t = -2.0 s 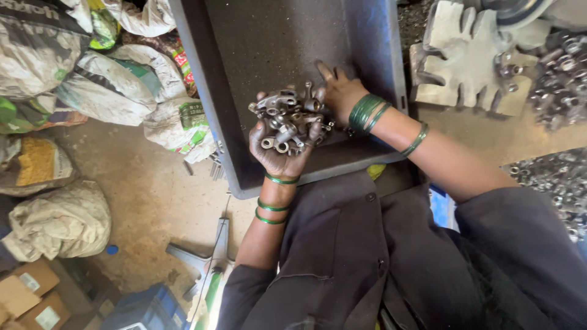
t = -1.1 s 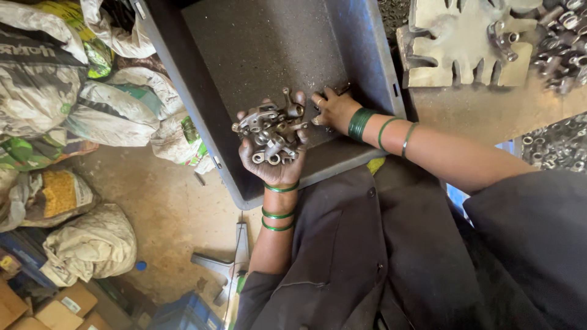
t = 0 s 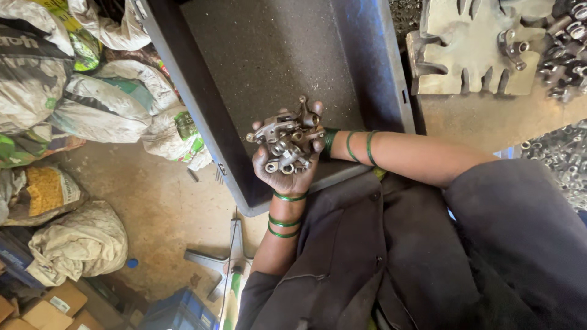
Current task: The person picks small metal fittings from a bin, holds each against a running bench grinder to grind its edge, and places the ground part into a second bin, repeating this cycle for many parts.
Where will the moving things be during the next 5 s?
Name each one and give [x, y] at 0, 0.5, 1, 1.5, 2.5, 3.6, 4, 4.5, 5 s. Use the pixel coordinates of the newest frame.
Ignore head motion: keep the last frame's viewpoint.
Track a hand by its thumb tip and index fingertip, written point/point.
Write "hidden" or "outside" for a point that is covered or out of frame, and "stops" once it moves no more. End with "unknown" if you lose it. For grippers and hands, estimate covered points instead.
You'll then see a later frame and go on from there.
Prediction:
large handful of metal fittings: [287, 140] [279, 131] [256, 116] [424, 109] hidden hidden hidden hidden hidden
small handful of metal fittings: hidden [322, 95] [386, 90] outside hidden hidden hidden hidden hidden
metal rocker arm fitting: hidden hidden hidden hidden [357, 99] [357, 99] [357, 99] [349, 96] [341, 93]
left hand: [260, 150]/[258, 122] [259, 138]/[251, 110] [236, 121]/[230, 91] [411, 99]/[433, 73] outside [550, 260]/[526, 241] [577, 297]/[576, 264] [360, 95]/[355, 96] [360, 102]/[356, 90]
right hand: [293, 146]/[286, 138] [321, 112]/[316, 95] [379, 108]/[375, 78] outside outside outside [518, 45]/[573, 11] [495, 52]/[510, 46] [483, 51]/[496, 47]

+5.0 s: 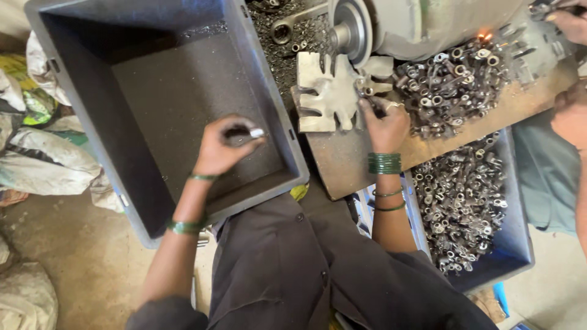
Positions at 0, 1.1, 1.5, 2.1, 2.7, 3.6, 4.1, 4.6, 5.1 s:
metal rocker arm fitting: [370, 94] [368, 69] [380, 90] [376, 74] [374, 72] [436, 174] hidden hidden hidden
metal rocker arm fitting: [242, 135] [270, 157] [273, 151] [279, 149] [279, 150] [275, 167] [294, 170] [346, 129] [380, 93]
left hand: [259, 142]/[255, 132] [259, 153]/[265, 148] [262, 149]/[266, 142] [268, 148]/[272, 140] [267, 149]/[272, 140] [266, 161]/[267, 162] [295, 170]/[290, 166] [299, 159]/[295, 145] [227, 265]/[217, 269]
right hand: [362, 102]/[373, 99] [375, 78]/[383, 73] [380, 89]/[387, 86] [380, 83]/[387, 83] [381, 79]/[392, 78] [423, 169]/[434, 165] [316, 177]/[323, 158] [338, 136]/[344, 124] [377, 105]/[389, 100]

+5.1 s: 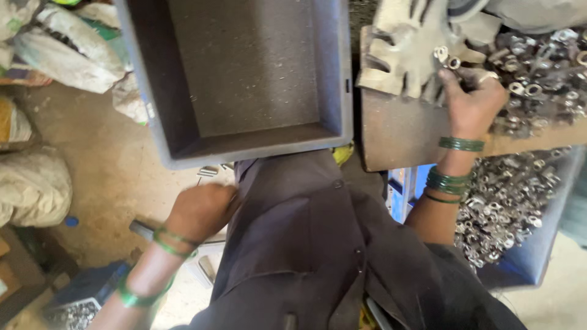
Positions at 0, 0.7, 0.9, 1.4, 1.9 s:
metal rocker arm fitting: [453, 63] [463, 40] [466, 36] [470, 30] [456, 50]
left hand: [237, 201]/[227, 202] [230, 237]/[232, 229] [234, 241]/[235, 233] [233, 248]/[236, 235] [233, 247]/[236, 233]
right hand: [445, 76]/[460, 74] [455, 52]/[466, 48] [458, 50]/[468, 45] [463, 39]/[473, 38] [447, 43]/[461, 46]

